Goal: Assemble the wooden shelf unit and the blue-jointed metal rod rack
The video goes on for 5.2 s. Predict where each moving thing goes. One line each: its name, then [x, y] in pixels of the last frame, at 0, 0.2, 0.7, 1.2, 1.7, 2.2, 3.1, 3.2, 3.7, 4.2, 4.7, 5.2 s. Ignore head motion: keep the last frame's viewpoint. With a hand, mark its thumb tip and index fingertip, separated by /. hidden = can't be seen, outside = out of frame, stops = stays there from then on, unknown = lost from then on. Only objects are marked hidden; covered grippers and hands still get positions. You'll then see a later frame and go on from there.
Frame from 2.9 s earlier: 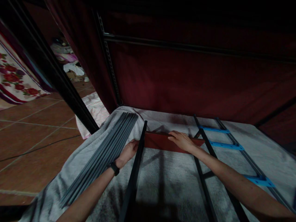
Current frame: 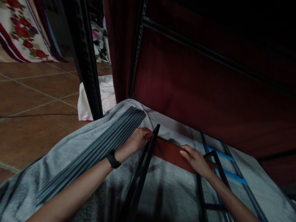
left hand: [150, 136]/[154, 140] [149, 137]/[154, 139] [151, 136]/[153, 138] [152, 136]/[154, 138] [152, 136]/[152, 137] [154, 135]/[155, 137] [155, 135]/[156, 136] [154, 135]/[156, 135] [156, 136]/[156, 135] stops
right hand: [181, 152]/[179, 152] [182, 151]/[179, 152] [182, 149]/[178, 146] [182, 149]/[178, 147] [182, 149]/[178, 147] [183, 150]/[178, 147] [184, 151]/[179, 147] [184, 151]/[179, 147] [185, 153]/[181, 151] [164, 143]/[161, 139] [161, 142]/[157, 139] [161, 143]/[158, 139]

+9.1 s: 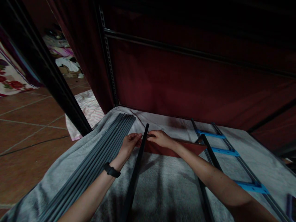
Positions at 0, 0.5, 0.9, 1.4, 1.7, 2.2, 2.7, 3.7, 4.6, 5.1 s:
black metal side frame: [136, 173] [136, 173] [136, 173] [136, 173] [136, 173] [136, 173] [134, 175] [132, 179] [135, 165] [135, 165]
black metal side frame: [212, 183] [212, 183] [212, 183] [212, 183] [212, 183] [212, 183] [212, 183] [212, 183] [212, 183] [230, 208]
left hand: [143, 135]/[142, 138] [144, 135]/[142, 140] [144, 135]/[142, 138] [143, 135]/[143, 134] [144, 136]/[143, 135] [143, 136]/[143, 135] [143, 150]/[143, 151] [140, 153]/[141, 152] [166, 144]/[167, 132] [176, 146]/[178, 140]
right hand: [148, 139]/[145, 138] [148, 139]/[145, 137] [148, 139]/[145, 138] [148, 139]/[145, 137] [148, 139]/[145, 137] [148, 139]/[145, 138] [149, 139]/[148, 138] [147, 141]/[147, 141] [215, 147]/[210, 140] [197, 155]/[194, 149]

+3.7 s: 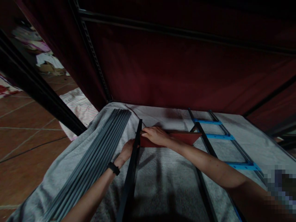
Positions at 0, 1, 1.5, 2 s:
reddish-brown wooden shelf board: [167, 139] [174, 139] [172, 138] [169, 139]
black metal side frame: [131, 171] [133, 159] stops
black metal side frame: [209, 171] [209, 171] [214, 184] [212, 181]
left hand: [138, 146]/[139, 145] [161, 135]/[162, 124] [173, 136]/[175, 130] [171, 136]/[173, 130]
right hand: [143, 135]/[143, 134] [210, 133]/[205, 128] [194, 143]/[191, 137] [189, 144]/[191, 148]

